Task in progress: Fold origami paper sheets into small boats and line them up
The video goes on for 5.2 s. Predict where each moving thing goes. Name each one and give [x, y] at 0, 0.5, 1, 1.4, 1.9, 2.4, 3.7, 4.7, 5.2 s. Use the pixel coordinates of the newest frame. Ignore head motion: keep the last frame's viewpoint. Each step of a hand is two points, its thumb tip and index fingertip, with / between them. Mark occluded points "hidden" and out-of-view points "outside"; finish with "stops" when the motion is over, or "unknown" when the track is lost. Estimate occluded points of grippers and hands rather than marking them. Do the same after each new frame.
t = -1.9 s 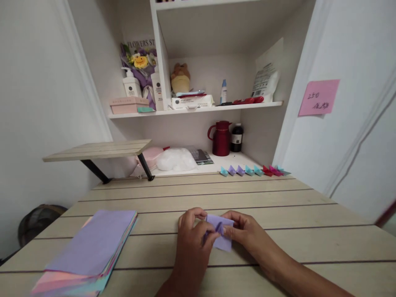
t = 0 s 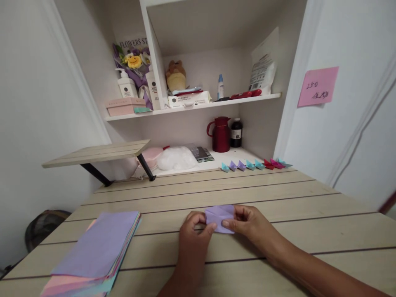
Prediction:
folded purple origami paper: [220, 219] [219, 221] [219, 231] [219, 225] [219, 224] [223, 241] [218, 233] [225, 233] [226, 234]
left hand: [214, 224]/[211, 229] [214, 224]/[213, 229] [210, 235]/[211, 212] [212, 229]/[217, 223] [218, 230]/[215, 213] [212, 230]/[215, 238] [213, 233]/[209, 240] [224, 259]/[226, 229] [226, 259]/[223, 229]
right hand: [223, 223]/[225, 225] [222, 226]/[227, 231] [229, 225]/[225, 231] [229, 221]/[228, 226] [232, 219]/[229, 223] [226, 232]/[224, 239] [224, 229]/[231, 234] [233, 218]/[233, 221] [236, 223]/[232, 225]

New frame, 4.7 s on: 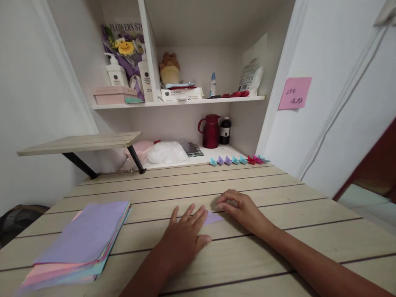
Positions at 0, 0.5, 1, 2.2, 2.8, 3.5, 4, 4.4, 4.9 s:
folded purple origami paper: [211, 218] [211, 218] [197, 217] [199, 200] [201, 199] [207, 207] [205, 205] [208, 213] [208, 216]
left hand: [209, 239]/[211, 214] [211, 239]/[209, 215] [195, 223]/[200, 218] [172, 190]/[177, 191] [196, 197]/[195, 202] [200, 201]/[199, 214] [198, 199]/[196, 212] [204, 202]/[202, 210] [197, 198]/[209, 209]
right hand: [218, 204]/[218, 208] [220, 209]/[217, 211] [205, 221]/[202, 218] [204, 195]/[206, 209] [207, 192]/[206, 206] [207, 197]/[199, 202] [207, 200]/[201, 204] [206, 212]/[206, 208] [214, 209]/[202, 211]

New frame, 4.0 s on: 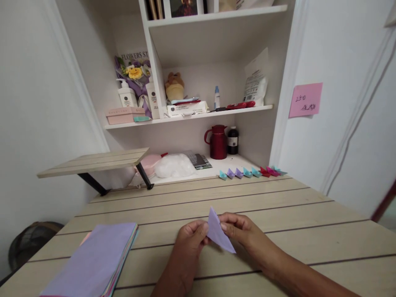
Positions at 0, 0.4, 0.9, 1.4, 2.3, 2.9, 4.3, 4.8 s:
folded purple origami paper: [218, 231] [222, 241] [222, 244] [216, 246] [212, 238] [215, 231] [210, 242] [220, 235]
left hand: [209, 224]/[207, 239] [216, 227]/[215, 236] [207, 222]/[222, 235] [208, 225]/[216, 236] [207, 219]/[207, 237] [215, 225]/[211, 220] [209, 225]/[210, 238] [203, 234]/[212, 234]
right hand: [220, 226]/[213, 230] [219, 239]/[219, 234] [228, 236]/[215, 238] [221, 237]/[209, 227] [207, 244]/[210, 249] [208, 236]/[214, 248] [212, 244]/[214, 235] [234, 233]/[228, 240]

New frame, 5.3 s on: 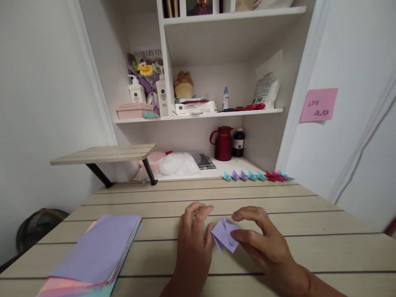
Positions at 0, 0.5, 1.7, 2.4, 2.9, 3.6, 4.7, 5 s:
folded purple origami paper: [225, 234] [227, 233] [218, 244] [216, 241] [213, 240] [215, 240] [214, 241] [218, 241]
left hand: [205, 224]/[213, 209] [206, 226]/[218, 228] [208, 239]/[213, 234] [207, 246]/[215, 240] [210, 250]/[207, 240] [206, 244]/[208, 239] [207, 244]/[212, 241] [209, 245]/[217, 243]
right hand: [242, 235]/[234, 239] [243, 231]/[235, 238] [221, 242]/[223, 234] [225, 244]/[218, 238] [223, 244]/[217, 243] [219, 239]/[216, 237] [222, 241]/[219, 245] [223, 241]/[219, 241]

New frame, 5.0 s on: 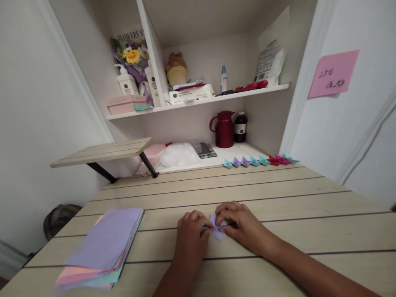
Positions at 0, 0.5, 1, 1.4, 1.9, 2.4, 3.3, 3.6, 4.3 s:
folded purple origami paper: [217, 228] [218, 230] [218, 232] [218, 230] [218, 232] [217, 233] [216, 222] [216, 217] [215, 217]
left hand: [208, 231]/[216, 230] [212, 226]/[213, 229] [210, 225]/[209, 229] [208, 227]/[206, 223] [209, 231]/[205, 226] [213, 233]/[203, 219] [207, 223]/[210, 224] [206, 219]/[211, 220] [207, 218]/[213, 215]
right hand: [222, 228]/[218, 228] [221, 220]/[222, 226] [216, 221]/[222, 224] [221, 218]/[218, 212] [221, 229]/[215, 227] [218, 230]/[210, 225] [217, 223]/[216, 207] [219, 222]/[216, 205] [220, 218]/[219, 222]

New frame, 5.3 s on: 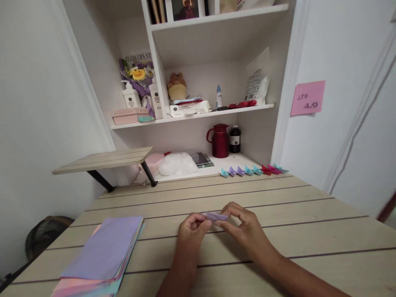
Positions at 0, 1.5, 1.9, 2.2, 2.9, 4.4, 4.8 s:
folded purple origami paper: [216, 217] [213, 228] [214, 227] [215, 227] [219, 227] [216, 220] [220, 218]
left hand: [210, 223]/[208, 224] [210, 230]/[210, 232] [212, 226]/[208, 231] [211, 225]/[204, 227] [214, 239]/[223, 234] [210, 227]/[211, 225] [217, 225]/[220, 224]
right hand: [218, 220]/[224, 226] [219, 228]/[221, 232] [220, 227]/[222, 229] [222, 226]/[214, 220] [221, 224]/[213, 221] [229, 228]/[220, 220] [221, 227]/[225, 223]

